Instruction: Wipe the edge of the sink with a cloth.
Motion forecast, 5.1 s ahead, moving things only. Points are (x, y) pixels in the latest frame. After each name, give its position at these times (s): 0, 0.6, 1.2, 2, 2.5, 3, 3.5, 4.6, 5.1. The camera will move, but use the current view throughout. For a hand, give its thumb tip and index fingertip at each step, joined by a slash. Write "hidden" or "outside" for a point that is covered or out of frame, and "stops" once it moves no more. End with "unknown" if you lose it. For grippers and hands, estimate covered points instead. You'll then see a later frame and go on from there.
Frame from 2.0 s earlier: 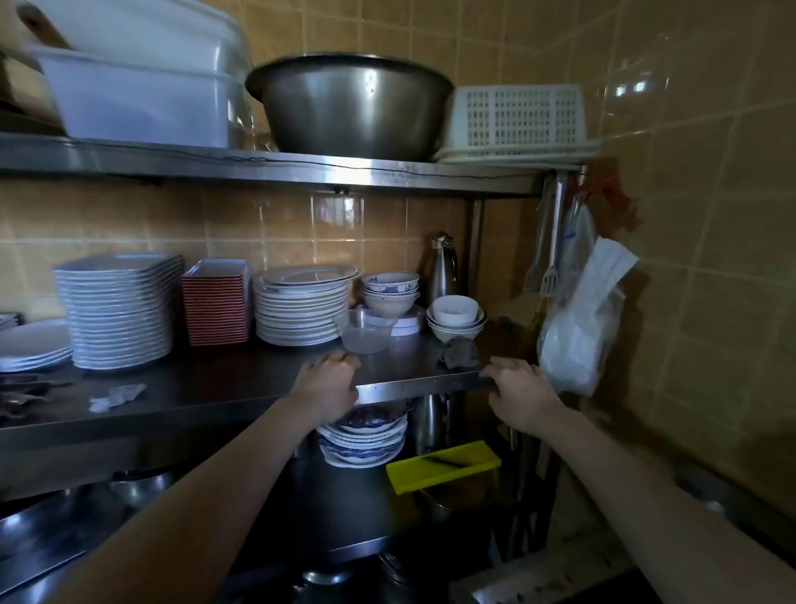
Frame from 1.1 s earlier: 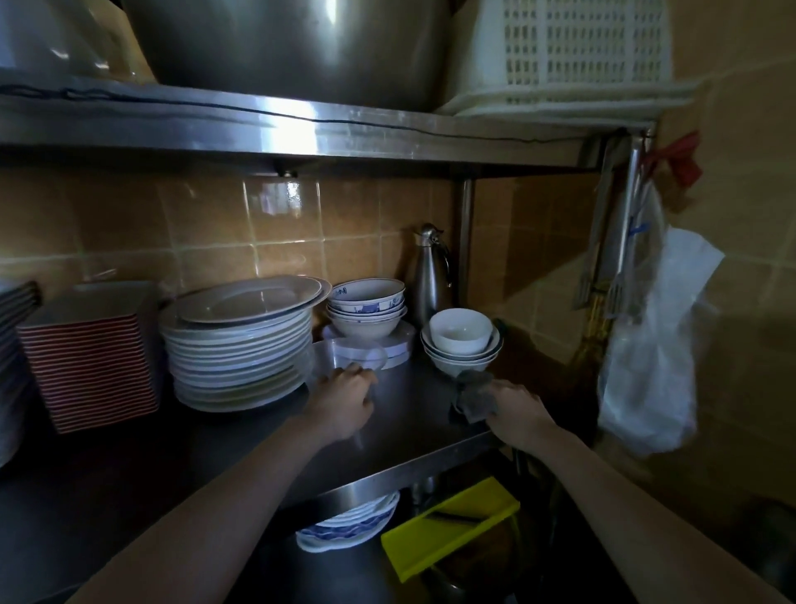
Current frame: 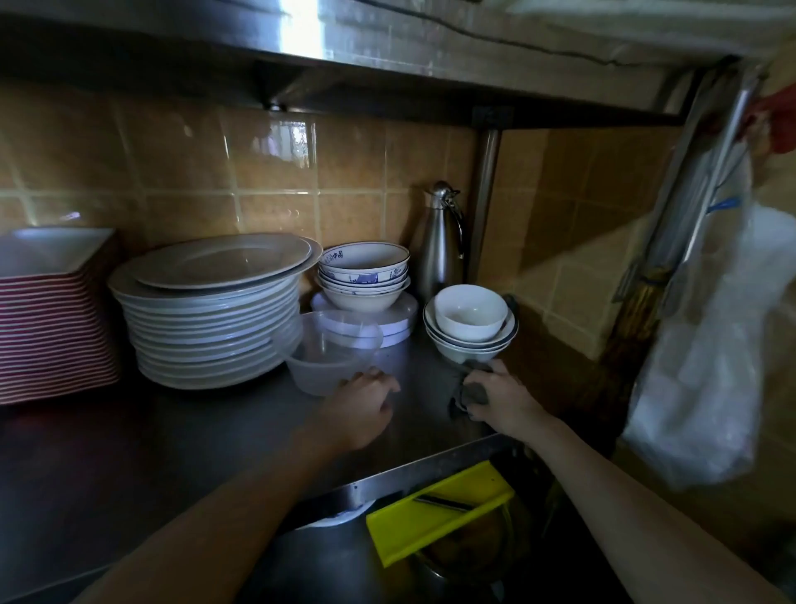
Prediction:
dark grey cloth: (471, 390) (501, 416) (652, 524) outside outside outside outside outside outside
left hand: (386, 401)/(398, 382) (411, 420)/(422, 407) (523, 476)/(535, 470) outside/(636, 596) outside outside outside outside outside
right hand: (470, 410)/(463, 388) (508, 438)/(495, 419) (656, 558)/(638, 522) outside outside outside outside outside outside

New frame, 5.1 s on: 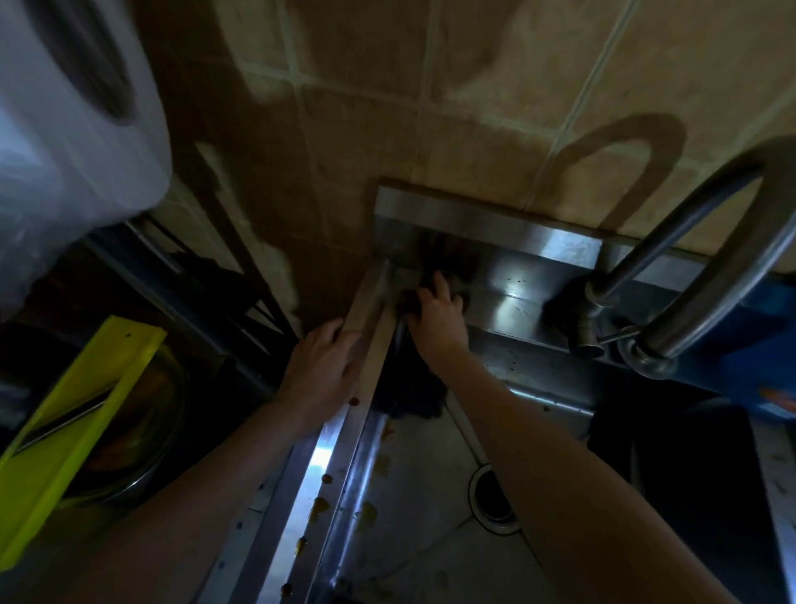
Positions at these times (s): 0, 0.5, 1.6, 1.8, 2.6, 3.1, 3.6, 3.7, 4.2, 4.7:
dark grey cloth: (419, 299) (510, 317) (361, 364) (345, 407) (337, 430) (292, 560) (305, 517) (302, 531) outside outside
left hand: (354, 360)/(358, 331) (360, 360)/(366, 332) (286, 441)/(284, 406) (280, 474)/(276, 439) outside/(230, 562) outside/(234, 583) outside outside outside outside
right hand: (416, 312)/(419, 288) (519, 328)/(520, 307) (358, 384)/(353, 348) (346, 431)/(337, 389) (350, 449)/(332, 405) (296, 585)/(283, 536) (312, 536)/(299, 493) (308, 551)/(294, 508) outside outside

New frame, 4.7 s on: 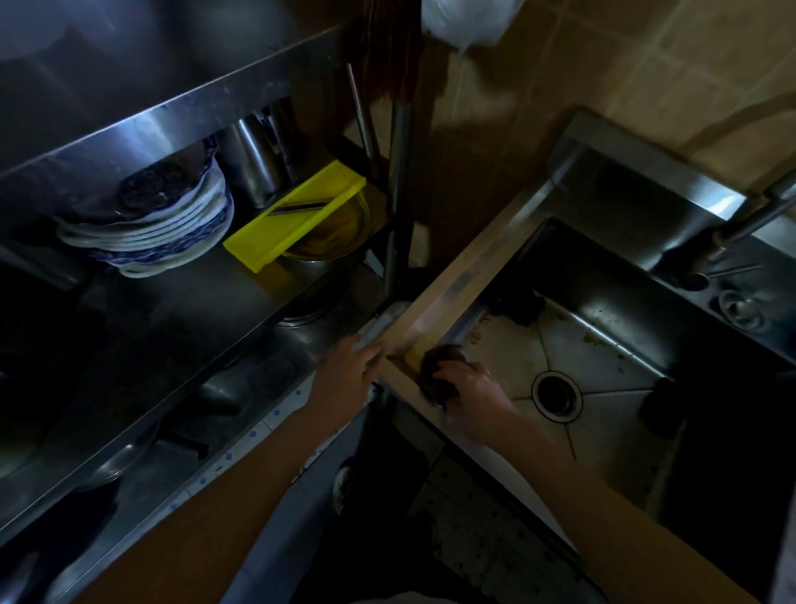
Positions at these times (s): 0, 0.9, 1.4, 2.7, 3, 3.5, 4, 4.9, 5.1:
dark grey cloth: (439, 371) (415, 358) (431, 366) (525, 457) (485, 419) (583, 495) (621, 528) outside outside
left hand: (379, 360)/(383, 340) (383, 361)/(385, 333) (383, 356)/(378, 334) (413, 383)/(417, 357) (426, 392)/(428, 366) (489, 437)/(492, 397) (515, 458)/(515, 419) (605, 528)/(604, 481) (623, 543)/(623, 495)
right hand: (453, 394)/(431, 371) (417, 384)/(407, 369) (435, 380)/(435, 347) (518, 456)/(523, 449) (473, 424)/(496, 399) (573, 512)/(588, 482) (611, 533)/(616, 511) outside outside

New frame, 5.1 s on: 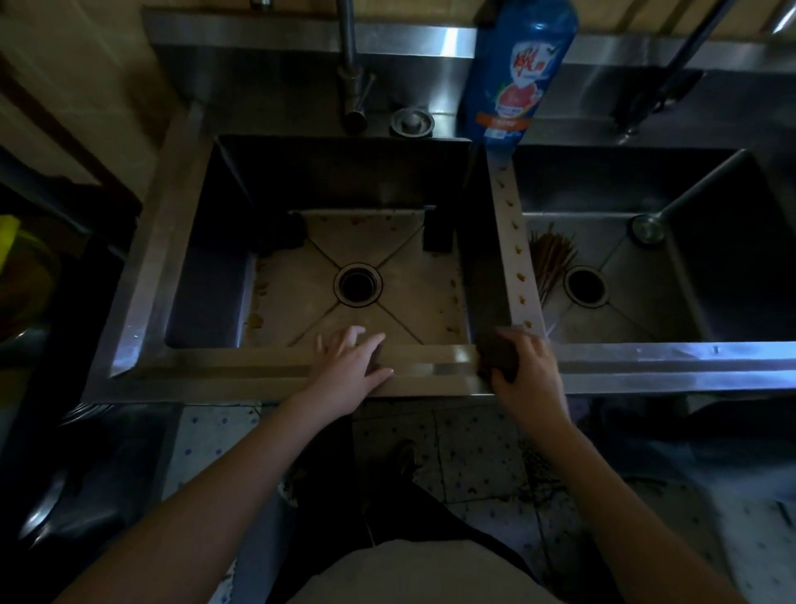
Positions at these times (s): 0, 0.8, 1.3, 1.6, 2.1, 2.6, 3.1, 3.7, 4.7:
dark grey cloth: (499, 352) (535, 343) (528, 326) (518, 285) (507, 238) (508, 243) (499, 178) (500, 203) (506, 255)
left hand: (393, 363)/(385, 328) (416, 375)/(408, 334) (435, 369)/(425, 330) (470, 359)/(448, 336) (476, 334)/(457, 325) (521, 310)/(491, 299) (510, 309)/(481, 298) (514, 297)/(486, 286) (442, 317)/(420, 305)
right hand: (495, 374)/(498, 335) (546, 369)/(535, 349) (542, 352)/(526, 324) (534, 307)/(516, 282) (525, 251)/(506, 227) (530, 258)/(510, 237) (514, 189)/(498, 171) (519, 214)/(503, 195) (525, 272)/(504, 249)

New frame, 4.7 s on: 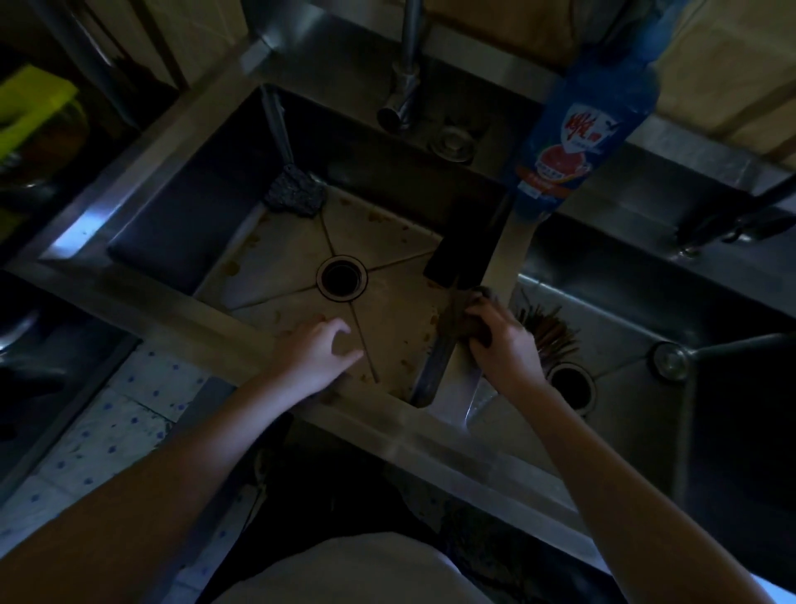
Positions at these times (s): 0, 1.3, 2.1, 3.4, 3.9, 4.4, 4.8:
dark grey cloth: (466, 319) (287, 336) (335, 358) (218, 304) (170, 279) (313, 348) (323, 356)
left hand: (363, 350)/(352, 327) (185, 339)/(188, 319) (147, 319)/(155, 295) (91, 252)/(99, 226) (122, 224)/(135, 197) (154, 233)/(165, 205) (176, 232)/(187, 203)
right hand: (477, 345)/(468, 312) (289, 340)/(299, 308) (326, 382)/(343, 341) (215, 305)/(228, 283) (161, 265)/(175, 279) (313, 347)/(308, 339) (317, 350)/(316, 357)

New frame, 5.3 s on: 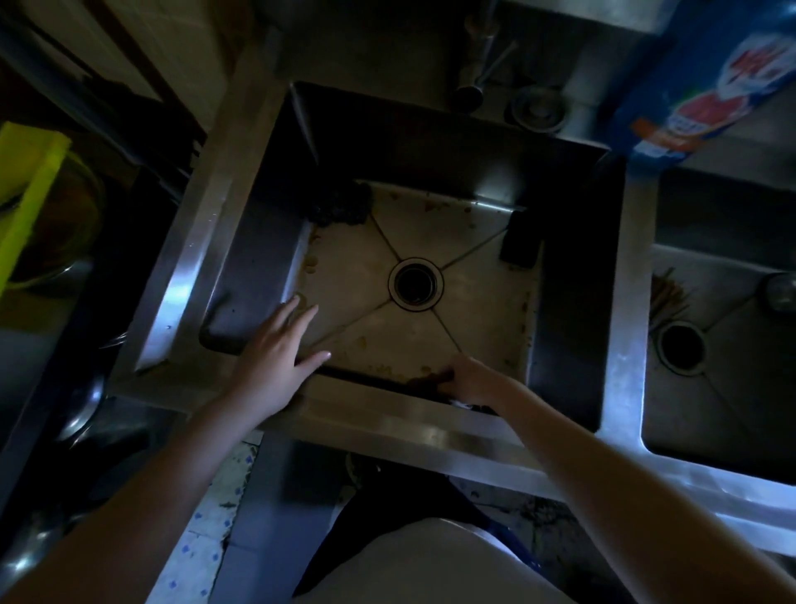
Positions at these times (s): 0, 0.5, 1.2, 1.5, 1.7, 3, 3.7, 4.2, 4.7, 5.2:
dark grey cloth: (437, 386) (464, 393) (477, 394) (441, 388) (380, 373) (255, 276) (261, 281) (290, 191) (290, 221) (282, 255)
left hand: (327, 352)/(315, 304) (349, 357)/(341, 320) (326, 367)/(312, 347) (328, 379)/(310, 368) (312, 375)/(301, 362) (192, 231)/(203, 191) (234, 162)/(247, 130) (238, 162)/(255, 131) (240, 155)/(257, 132) (239, 153)/(257, 130)
right hand: (437, 387)/(435, 393) (461, 391)/(461, 392) (483, 392)/(482, 389) (445, 390)/(443, 384) (384, 372)/(384, 364) (255, 252)/(260, 267) (259, 275)/(263, 278) (279, 177)/(284, 193) (279, 214)/(287, 224) (279, 234)/(279, 253)

